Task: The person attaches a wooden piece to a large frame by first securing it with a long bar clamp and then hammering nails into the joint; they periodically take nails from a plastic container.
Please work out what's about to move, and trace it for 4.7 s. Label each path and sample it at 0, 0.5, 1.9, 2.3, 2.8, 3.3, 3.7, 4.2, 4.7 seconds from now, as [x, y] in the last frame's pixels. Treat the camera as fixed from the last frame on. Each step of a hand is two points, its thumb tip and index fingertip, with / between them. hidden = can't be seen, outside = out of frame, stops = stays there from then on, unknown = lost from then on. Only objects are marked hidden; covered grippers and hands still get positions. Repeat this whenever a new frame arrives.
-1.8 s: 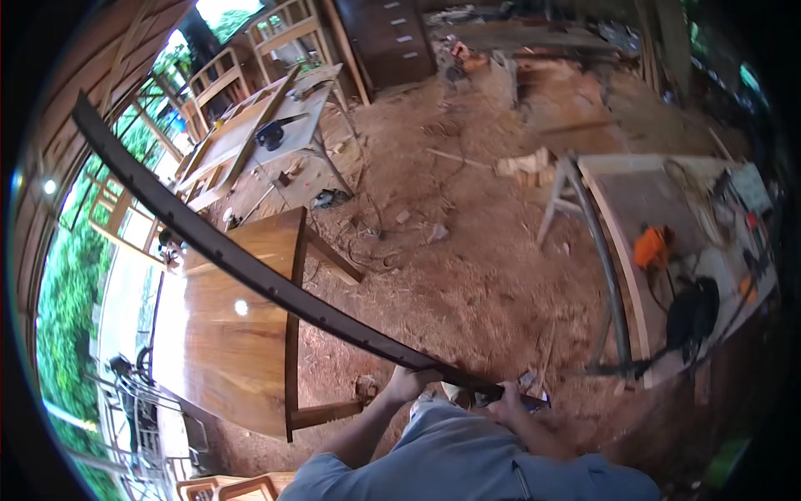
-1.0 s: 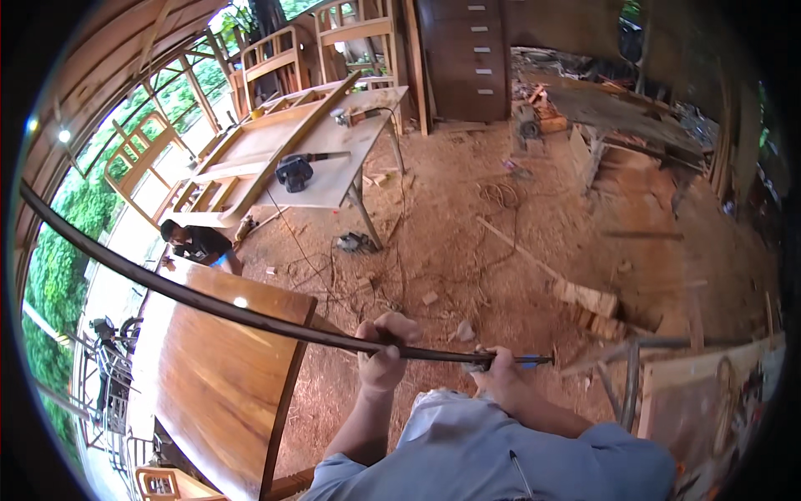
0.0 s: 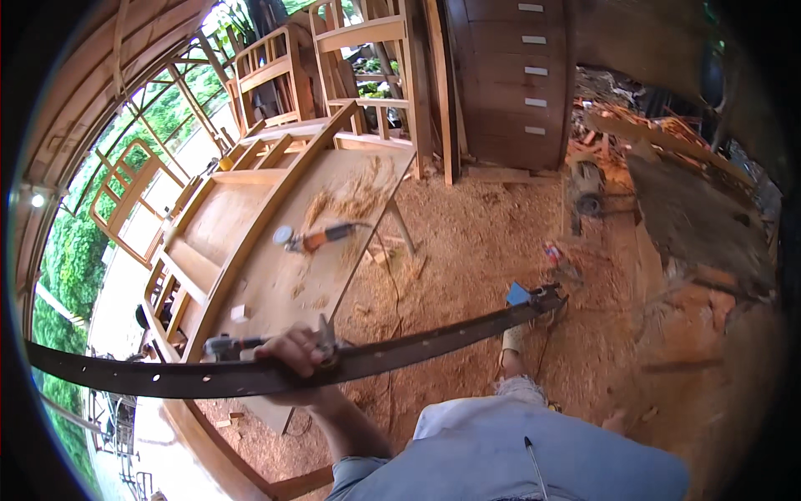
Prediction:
long metal bar clamp: [300, 373] [376, 215] [353, 95] [341, 104] [351, 104] [322, 106] [281, 142] [246, 165] [246, 168]
left hand: [253, 372]/[268, 349] [302, 195]/[322, 192] [329, 112]/[340, 113] [332, 105]/[336, 104] [344, 88]/[334, 89] [319, 92]/[314, 95] [262, 144]/[268, 145] [221, 194]/[225, 192] [219, 201]/[223, 200]
right hand: [619, 395]/[612, 393] [546, 173]/[538, 178] [375, 79]/[379, 81] [338, 91]/[339, 94] [329, 124]/[332, 125] [317, 121]/[318, 124] [312, 118]/[313, 120] [302, 121]/[304, 122] [301, 120]/[302, 122]

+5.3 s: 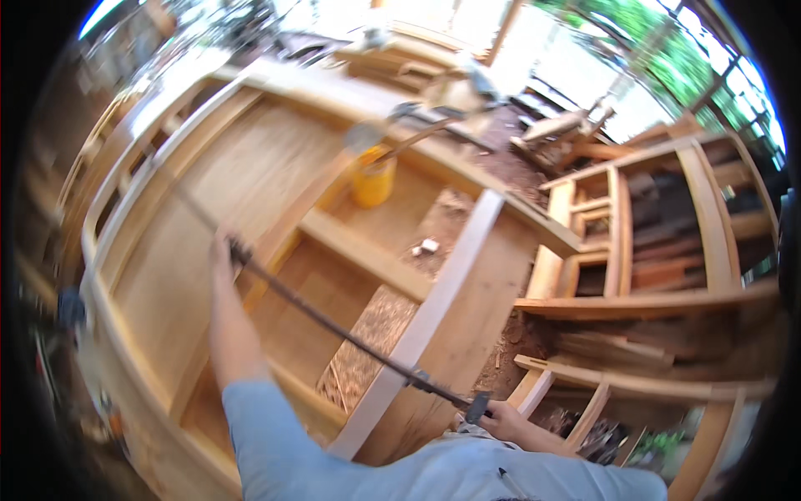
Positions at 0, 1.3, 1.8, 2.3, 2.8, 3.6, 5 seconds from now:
long metal bar clamp: [294, 298] [301, 296] [297, 290] [299, 291] [308, 297] [306, 298] [303, 326]
left hand: [225, 224]/[229, 239] [385, 389]/[350, 382] [391, 390]/[361, 386] [390, 390]/[361, 384] [380, 393]/[362, 386] [386, 387]/[366, 383] [501, 396]/[500, 397]
right hand: [472, 415]/[471, 409] [457, 401]/[456, 399] [468, 393]/[463, 394] [470, 393]/[464, 396] [478, 395]/[471, 395] [474, 417]/[472, 405] [522, 429]/[522, 417]

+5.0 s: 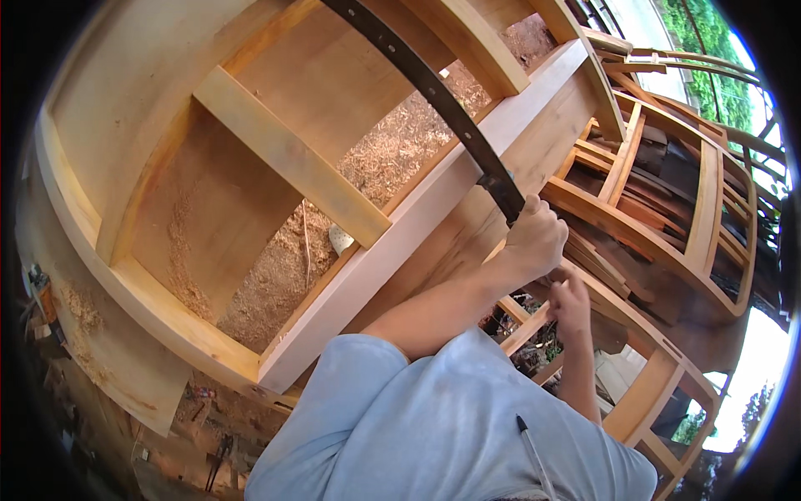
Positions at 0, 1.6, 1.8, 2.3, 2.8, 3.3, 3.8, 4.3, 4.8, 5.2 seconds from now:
long metal bar clamp: [394, 50] [400, 54] [397, 56] [380, 55] [388, 41] [371, 25] [380, 39] stops
left hand: [554, 238]/[549, 239] [547, 234]/[541, 235] [539, 234]/[531, 234] [529, 229]/[522, 230] [541, 231]/[532, 232] [305, 92]/[273, 90] [289, 102]/[263, 111] [248, 370]/[233, 350] [343, 352]/[298, 317] [266, 324]/[265, 307]
right hand: [551, 285]/[548, 271] [518, 228]/[526, 217] [512, 239]/[533, 226] [503, 254]/[518, 231] [522, 247]/[492, 236] [528, 244]/[504, 241] [533, 240]/[504, 236] [484, 293]/[487, 293] [450, 251]/[452, 240] [450, 245]/[452, 233]

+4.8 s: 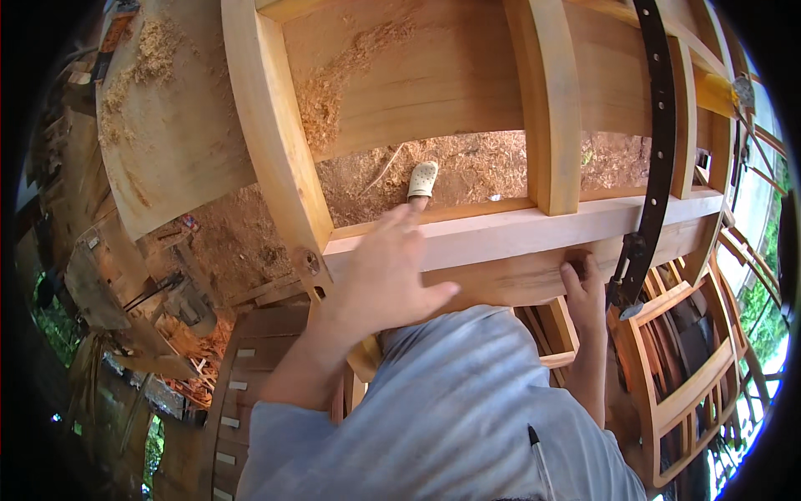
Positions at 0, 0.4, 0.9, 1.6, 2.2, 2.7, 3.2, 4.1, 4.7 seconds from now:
long metal bar clamp: [661, 81] [661, 81] [661, 81] [661, 81] [661, 81] [661, 81] [658, 116] [610, 95] [587, 80]
left hand: [446, 285]/[422, 221] [390, 204]/[394, 187] [387, 221]/[387, 217] [374, 209]/[365, 209] [385, 189]/[360, 204] [547, 294]/[532, 301] [557, 309]/[546, 304] [517, 292]/[517, 291] [518, 304]/[515, 298]
right hand: [563, 265]/[565, 258] [564, 261]/[568, 252] [567, 263]/[568, 258] [561, 261]/[561, 256] [653, 323]/[641, 324] [656, 288]/[650, 285] [712, 236]/[712, 228] [576, 326]/[571, 313] [573, 328]/[566, 315]

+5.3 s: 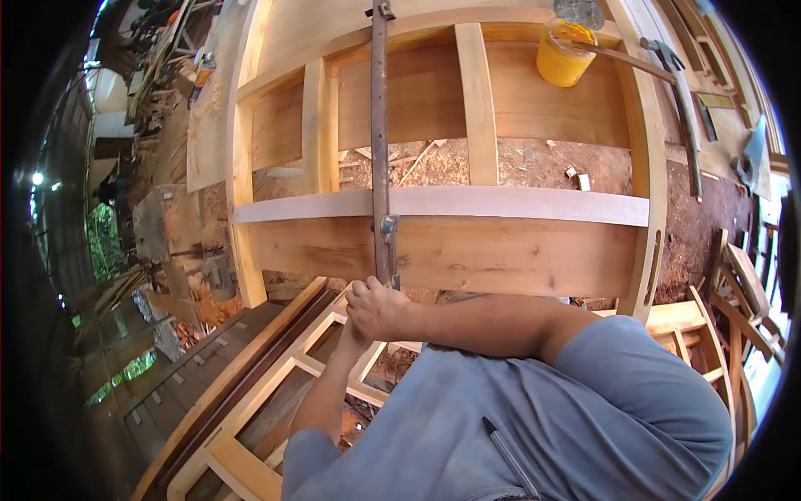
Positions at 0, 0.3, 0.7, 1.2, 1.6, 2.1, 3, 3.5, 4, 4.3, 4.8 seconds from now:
long metal bar clamp: [379, 119] [373, 113] [384, 64] stops
claw hammer with wooden handle: [685, 113] [685, 113] [673, 108] [708, 143] [669, 234] [648, 250] [565, 224] [577, 231] [578, 235] [539, 234] [523, 238]
yellow plastic container with a stick: [564, 55] [564, 55] [564, 55] [564, 55] [564, 55] [580, 53] [601, 65] stops
left hand: [388, 332]/[390, 322] [360, 316]/[353, 302] [409, 188]/[397, 169] [478, 90]/[462, 81] [495, 122]/[475, 119] [599, 84]/[576, 53] [483, 99]/[461, 89] [484, 92]/[462, 84] [485, 92]/[463, 85] [484, 91]/[464, 83] [485, 89]/[463, 73]
right hand: [364, 322]/[364, 309] [368, 327]/[365, 319] [687, 132]/[703, 131] [704, 180]/[699, 194] [648, 231]/[654, 230] [627, 258]/[629, 250] [572, 225]/[567, 239] [579, 224]/[575, 227] [587, 207]/[580, 216] [542, 224]/[533, 232] [526, 234]/[523, 236]

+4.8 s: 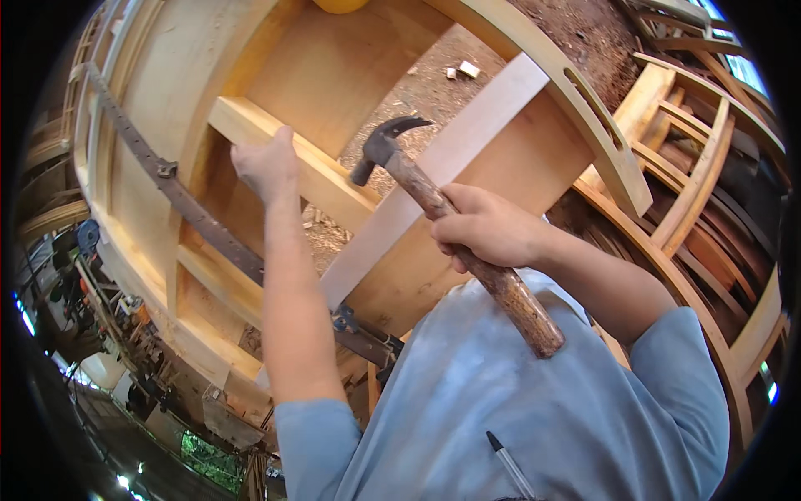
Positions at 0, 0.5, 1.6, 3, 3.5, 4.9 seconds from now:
claw hammer with wooden handle: [444, 219] [395, 125] [333, 112] [326, 112] [268, 79] [500, 156]
left hand: [286, 131]/[262, 138] [274, 124]/[260, 128] [277, 131]/[261, 128] [288, 123]/[272, 139] [288, 115]/[273, 127] [364, 172]/[356, 170]
right hand: [435, 231]/[437, 229] [361, 118]/[376, 138] [307, 105]/[314, 110] [303, 114]/[322, 123] [249, 93]/[275, 85] [486, 163]/[494, 161]

